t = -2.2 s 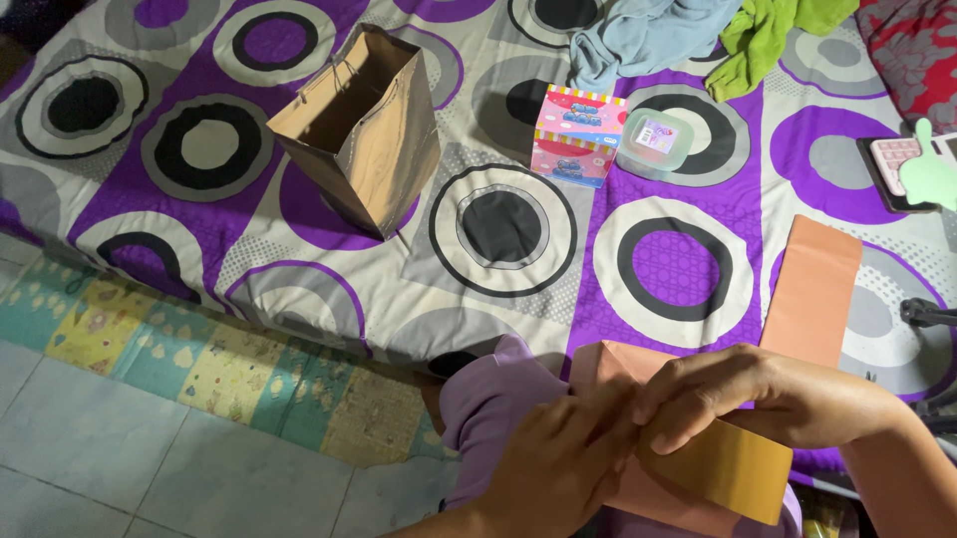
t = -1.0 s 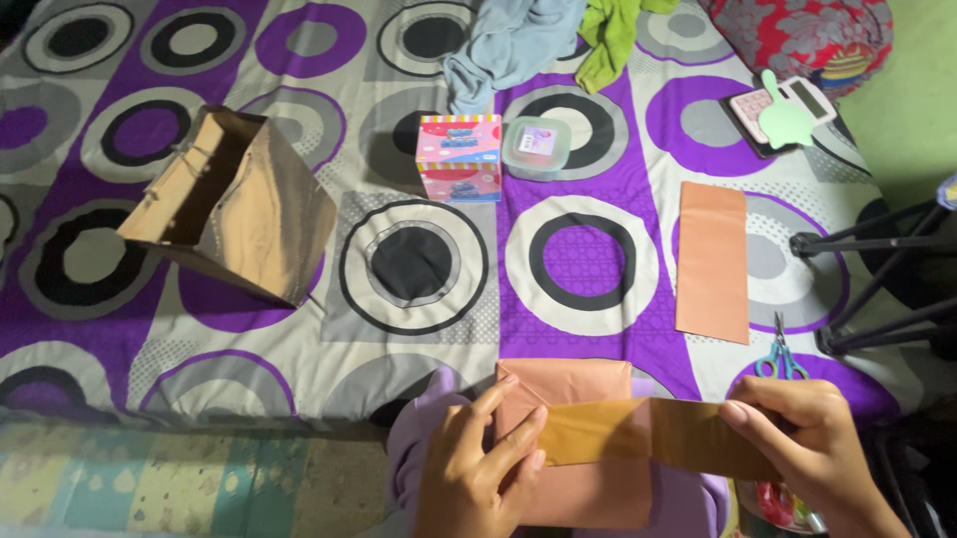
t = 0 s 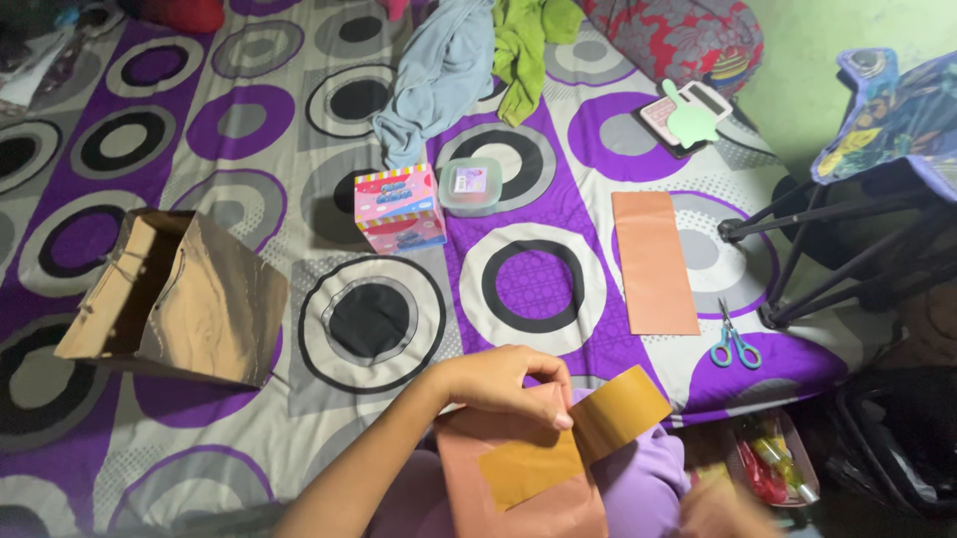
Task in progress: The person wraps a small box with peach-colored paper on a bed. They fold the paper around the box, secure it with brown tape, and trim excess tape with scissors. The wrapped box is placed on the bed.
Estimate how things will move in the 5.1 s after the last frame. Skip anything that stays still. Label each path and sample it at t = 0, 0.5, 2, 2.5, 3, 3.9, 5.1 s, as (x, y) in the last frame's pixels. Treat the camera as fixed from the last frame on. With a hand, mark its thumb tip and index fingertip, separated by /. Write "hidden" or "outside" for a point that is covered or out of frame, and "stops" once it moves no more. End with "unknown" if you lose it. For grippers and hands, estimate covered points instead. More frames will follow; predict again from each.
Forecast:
box wrapped in peach paper: (519, 475) (529, 488) (544, 534) (532, 521) (541, 514) (525, 499) (525, 499)
roll of brown tape: (619, 412) (601, 379) (534, 397) (505, 340) stops
blue-handled scissors: (731, 339) (731, 339) (731, 339) (731, 339) (731, 339) (735, 313) (574, 424)
left hand: (559, 430)/(563, 411) (540, 422)/(530, 401) (501, 513)/(478, 499) (494, 465)/(474, 413) (520, 430)/(506, 361) (474, 382)/(497, 330) (456, 385)/(505, 343)
right hand: (704, 459)/(708, 458) (589, 527)/(601, 457) (537, 399)/(516, 358) (513, 328)/(497, 304) (504, 326)/(486, 305) (719, 333)/(740, 319) (617, 479)/(606, 441)

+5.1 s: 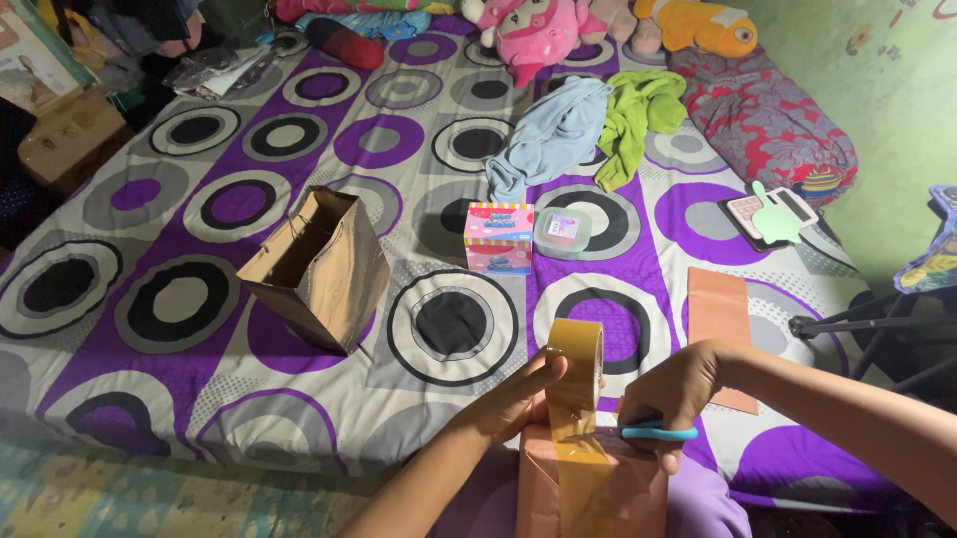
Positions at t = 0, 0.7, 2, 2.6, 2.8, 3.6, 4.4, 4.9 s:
box wrapped in peach paper: (591, 486) (591, 486) (591, 486) (602, 473) (613, 420) (641, 268) (569, 360) (592, 314)
roll of brown tape: (574, 360) (418, 340) (458, 338) stops
blue-handled scissors: (636, 433) (754, 371) (767, 413) stops
left hand: (557, 360)/(587, 351) (439, 336)/(389, 323) (475, 350)/(416, 319) (537, 430)/(547, 416) (566, 383)/(543, 342) (680, 354)/(673, 299) (542, 401)/(547, 394) (567, 371)/(561, 324)
right hand: (675, 474)/(664, 451) (739, 383)/(760, 378) (627, 477)/(627, 414) (657, 467)/(664, 432) (687, 440)/(682, 400) (637, 307)/(612, 288) (642, 337)/(611, 327) (635, 332)/(626, 328)

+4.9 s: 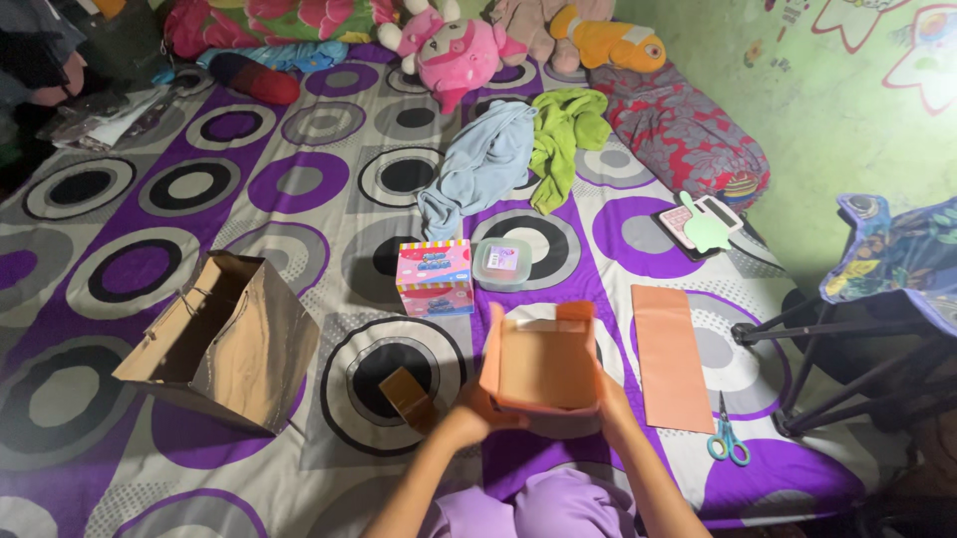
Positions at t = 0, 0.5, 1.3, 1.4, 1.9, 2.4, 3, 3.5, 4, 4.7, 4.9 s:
box wrapped in peach paper: (543, 366) (549, 360) (535, 338) (533, 338) (525, 335) (521, 336) (530, 323) (538, 331) stops
left hand: (525, 427)/(514, 373) (514, 419)/(498, 322) (516, 389)/(525, 365) (519, 386)/(529, 372) (523, 393)/(529, 351) (514, 390)/(529, 342) (526, 393)/(520, 325) (520, 311)/(504, 290) (527, 300)/(521, 305) (534, 304)/(513, 270) (531, 320)/(518, 289)
right hand: (591, 369)/(582, 363) (589, 402)/(597, 330) (565, 379)/(549, 345) (566, 380)/(550, 352) (529, 381)/(520, 339) (533, 397)/(529, 348) (551, 332)/(556, 289) (561, 306)/(554, 307) (594, 286)/(577, 283) (553, 305)/(548, 300) (552, 307)/(546, 304)

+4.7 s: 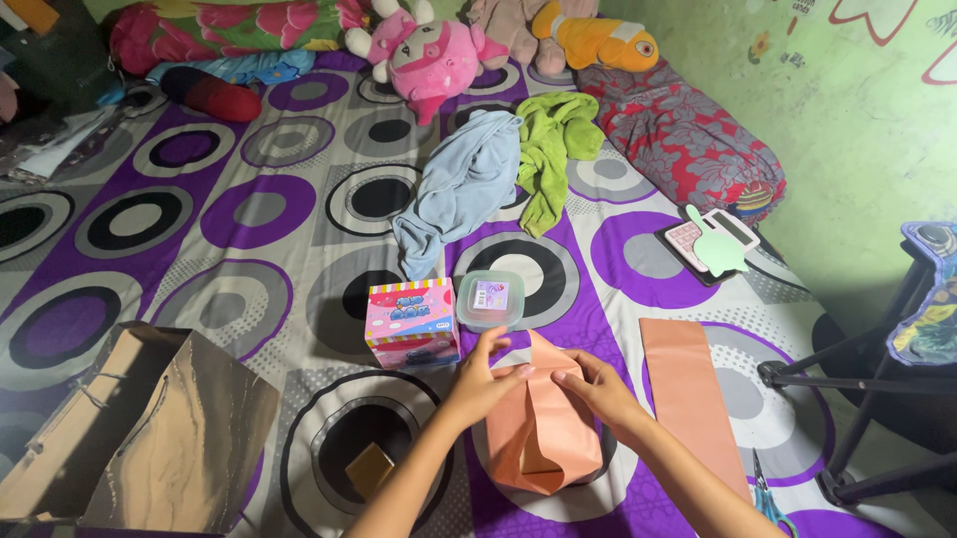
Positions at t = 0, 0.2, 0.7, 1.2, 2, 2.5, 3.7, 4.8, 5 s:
left hand: (532, 373)/(505, 326) (529, 391)/(512, 348) (523, 378)/(527, 371) (522, 380)/(529, 363) (509, 335)/(498, 320) (521, 379)/(537, 343) (532, 401)/(551, 391) (524, 410)/(542, 399) (524, 410)/(545, 399)
right hand: (555, 372)/(548, 362) (554, 372)/(546, 365) (556, 379)/(537, 369) (575, 373)/(577, 329) (596, 413)/(588, 385) (578, 390)/(550, 367) (601, 417)/(586, 417) (586, 391)/(572, 379) (579, 380)/(578, 379)

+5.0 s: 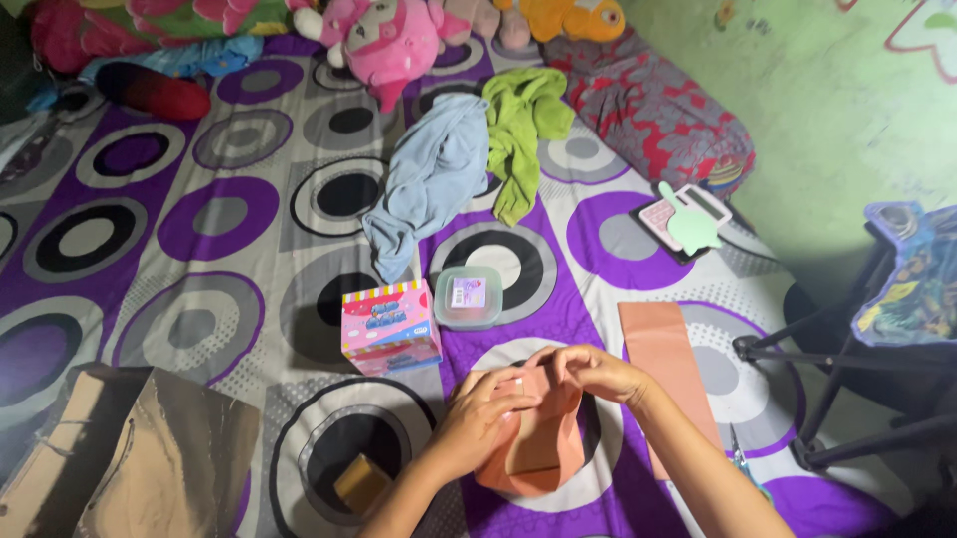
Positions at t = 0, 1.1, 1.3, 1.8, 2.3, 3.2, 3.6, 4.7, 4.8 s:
left hand: (511, 414)/(531, 402) (523, 426)/(532, 410) (523, 422)/(540, 405) (527, 423)/(536, 405) (528, 417)/(531, 406) (521, 413)/(529, 399) (530, 407)/(528, 399) stops
right hand: (564, 379)/(562, 377) (593, 413)/(566, 367) (581, 397)/(576, 392) (587, 399)/(586, 348) (584, 420)/(582, 367) (567, 488)/(561, 444) (564, 477)/(556, 461) (537, 499)/(503, 458) (538, 503)/(503, 457)

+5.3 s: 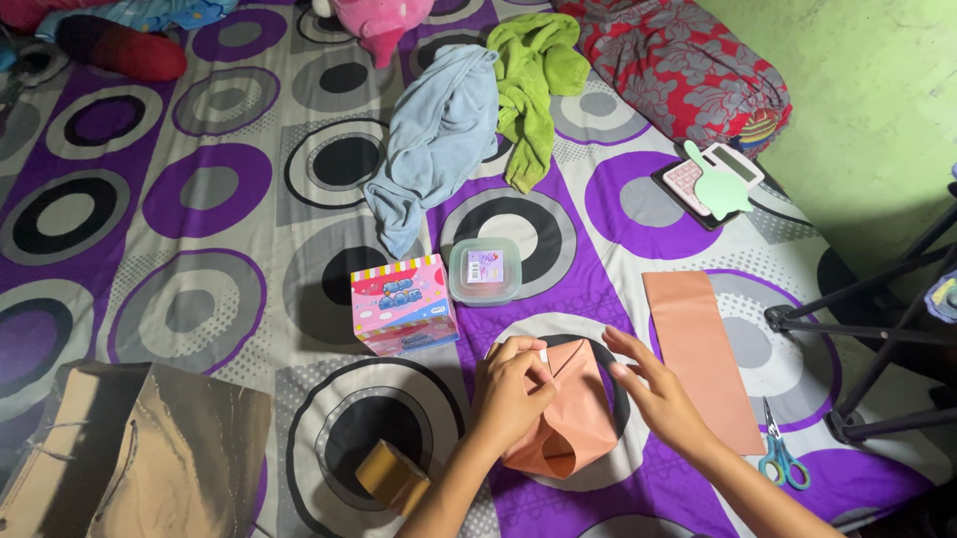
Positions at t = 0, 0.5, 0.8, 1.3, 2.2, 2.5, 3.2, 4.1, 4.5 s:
left hand: (549, 385)/(541, 383) (527, 393)/(518, 383) (551, 452)/(544, 386) (546, 452)/(554, 386) (557, 451)/(555, 392) (548, 443)/(551, 412) (540, 482)/(554, 419) (537, 483)/(548, 403) (544, 450)/(539, 421)
right hand: (610, 372)/(604, 331) (578, 376)/(586, 334) (573, 382)/(586, 332) (547, 407)/(597, 326) (594, 490)/(571, 425) (584, 464)/(553, 431) (576, 449)/(582, 438) (540, 457)/(532, 448) (603, 443)/(594, 368)

